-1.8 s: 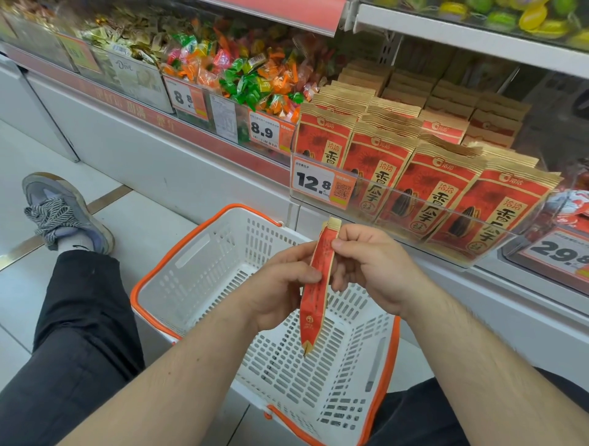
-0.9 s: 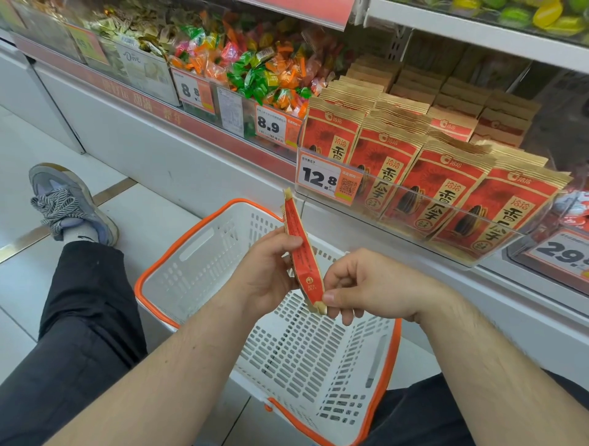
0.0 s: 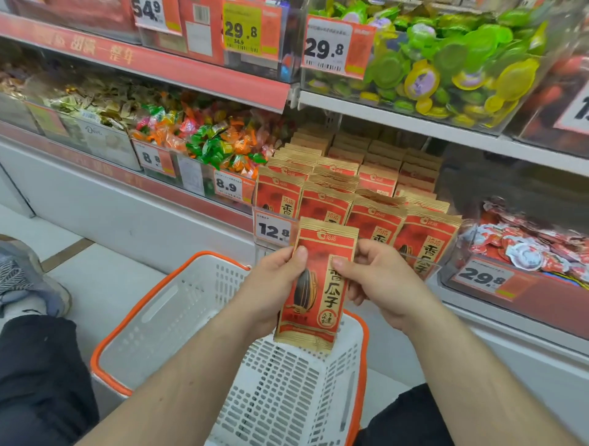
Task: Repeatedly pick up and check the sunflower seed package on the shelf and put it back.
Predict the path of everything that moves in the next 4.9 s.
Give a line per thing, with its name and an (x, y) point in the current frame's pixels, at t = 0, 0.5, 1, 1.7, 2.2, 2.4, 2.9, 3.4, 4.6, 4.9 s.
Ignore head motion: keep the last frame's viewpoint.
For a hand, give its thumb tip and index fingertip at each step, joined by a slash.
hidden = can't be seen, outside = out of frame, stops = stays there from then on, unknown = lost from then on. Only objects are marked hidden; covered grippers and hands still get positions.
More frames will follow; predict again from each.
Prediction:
red and tan sunflower seed packet: (317, 285) (449, 147) (405, 159) (389, 200) (383, 195) (381, 193) (375, 188) stops
red and tan sunflower seed packet: hidden hidden hidden hidden (398, 159) (387, 128) (312, 254) (285, 300) (283, 286) (281, 276)
left hand: (307, 250)/(324, 260) (336, 139)/(353, 141) (369, 206)/(372, 206) (382, 196)/(371, 210) (374, 128)/(401, 129) (354, 83)/(374, 72) (288, 194)/(311, 198) (259, 243)/(283, 249) (265, 262)/(281, 262) (269, 271)/(278, 262)
right hand: (332, 260)/(330, 259) (467, 155)/(463, 151) (420, 157)/(415, 151) (382, 192)/(387, 193) (402, 154)/(399, 150) (395, 109)/(395, 123) (327, 198)/(323, 227) (301, 242)/(300, 271) (292, 273)/(297, 290) (292, 298)/(290, 288)

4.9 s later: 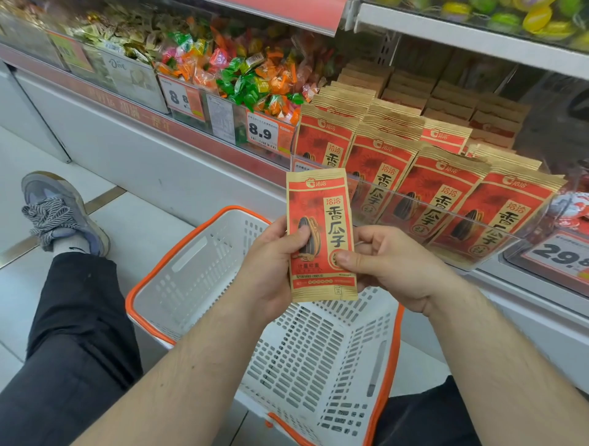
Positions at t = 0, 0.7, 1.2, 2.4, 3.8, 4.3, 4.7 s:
red and tan sunflower seed packet: (321, 235) (307, 247) (327, 282) (301, 251) (322, 261) (312, 254) (307, 257)
left hand: (308, 229)/(317, 221) (335, 242)/(313, 233) (331, 287)/(347, 266) (307, 252)/(317, 241) (298, 225)/(323, 229) (278, 217)/(308, 226) (278, 222)/(305, 233)
right hand: (336, 261)/(330, 250) (320, 302)/(318, 274) (342, 234)/(339, 251) (320, 292)/(324, 298) (349, 222)/(339, 240) (325, 276)/(323, 268) (331, 306)/(323, 274)

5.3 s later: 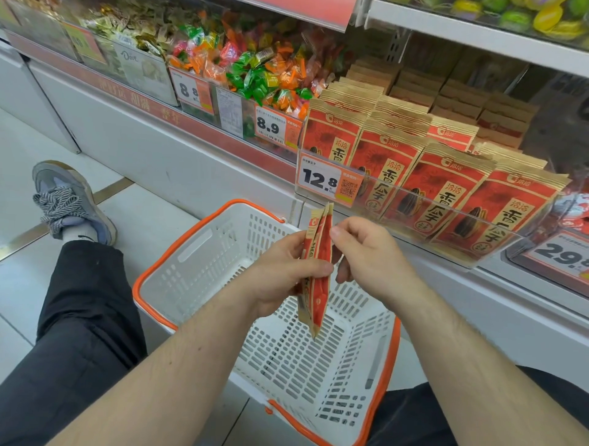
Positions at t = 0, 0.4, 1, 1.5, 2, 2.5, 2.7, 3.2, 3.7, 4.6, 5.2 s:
red and tan sunflower seed packet: (318, 269) (324, 276) (310, 254) (306, 251) (324, 237) (328, 236) (316, 236) (311, 262) (327, 256) outside (466, 126)
left hand: (331, 269)/(336, 244) (333, 279)/(344, 251) (318, 248)/(317, 238) (309, 245)/(322, 236) (305, 221)/(320, 216) (306, 235)/(324, 219) (297, 218)/(312, 219) (294, 240)/(308, 254) (314, 241)/(325, 226) (433, 159)/(466, 131) (425, 163)/(442, 159)
right hand: (332, 228)/(327, 246) (335, 235)/(332, 252) (319, 287)/(330, 303) (319, 284)/(326, 288) (316, 262)/(326, 234) (323, 255)/(342, 236) (322, 251)/(334, 243) (319, 256)/(315, 268) (337, 249)/(334, 239) outside (477, 116)/(484, 107)

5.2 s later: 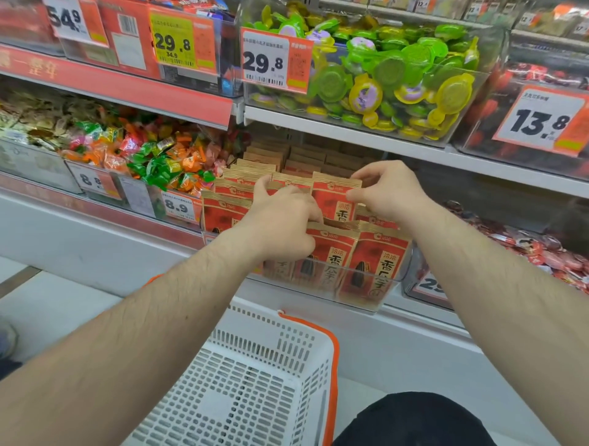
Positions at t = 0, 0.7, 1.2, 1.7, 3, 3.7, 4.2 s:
red and tan sunflower seed packet: (335, 200) (341, 213) (327, 212) stops
red and tan sunflower seed packet: hidden hidden (309, 139) (276, 215) (214, 311) (224, 336) (230, 324)
left hand: (309, 234)/(324, 227) (309, 230)/(330, 227) (260, 117)/(274, 106) (247, 165)/(266, 149) (193, 309)/(196, 293) (203, 305)/(221, 292) (211, 310)/(230, 299)
right hand: (342, 190)/(347, 182) (343, 211)/(344, 204) (355, 195)/(343, 198) (340, 181)/(327, 179) (242, 298)/(226, 296) (247, 295)/(241, 307) (251, 300)/(247, 324)

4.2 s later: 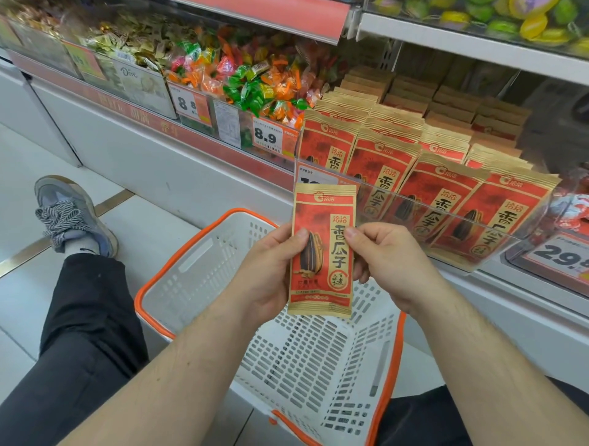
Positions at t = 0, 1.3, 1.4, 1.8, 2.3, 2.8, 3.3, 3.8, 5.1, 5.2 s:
red and tan sunflower seed packet: (322, 250) (307, 268) (316, 274) (323, 275) (305, 259) (308, 259) (308, 260) (318, 274) (305, 258) (305, 261)
left hand: (308, 232)/(323, 227) (330, 274)/(325, 251) (336, 286)/(333, 251) (342, 296)/(342, 255) (328, 260)/(318, 255) (322, 265)/(318, 250) (327, 258)/(331, 255) (313, 252)/(331, 255) (279, 219)/(313, 240) (283, 225)/(308, 243)
right hand: (346, 231)/(339, 254) (324, 239)/(319, 249) (331, 231)/(329, 244) (339, 240)/(339, 250) (309, 279)/(327, 295) (317, 285)/(316, 302) (292, 299)/(314, 302) (347, 228)/(351, 252) (322, 283)/(320, 284) (319, 285)/(322, 283)

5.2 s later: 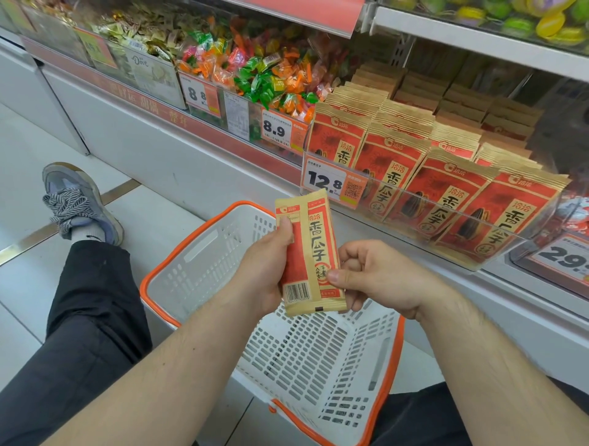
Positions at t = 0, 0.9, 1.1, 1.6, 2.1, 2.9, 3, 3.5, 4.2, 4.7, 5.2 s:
red and tan sunflower seed packet: (310, 253) (319, 291) (320, 291) (307, 268) (307, 267) (327, 260) (335, 264) (436, 204) (552, 90) (467, 140) (453, 152)
left hand: (290, 217)/(314, 236) (333, 268)/(339, 268) (335, 271)/(340, 274) (306, 243)/(313, 248) (304, 242)/(312, 247) (304, 225)/(328, 231) (316, 226)/(340, 232) (393, 169)/(401, 174) (446, 157)/(450, 148) (448, 154)/(449, 156) (446, 150)/(447, 157)
right hand: (324, 277)/(326, 276) (332, 247)/(333, 265) (332, 248)/(334, 266) (313, 308)/(324, 319) (315, 305)/(320, 316) (337, 244)/(338, 246) (349, 240)/(345, 236) (473, 191)/(470, 191) outside (482, 135)/(483, 127) (454, 148)/(469, 159)

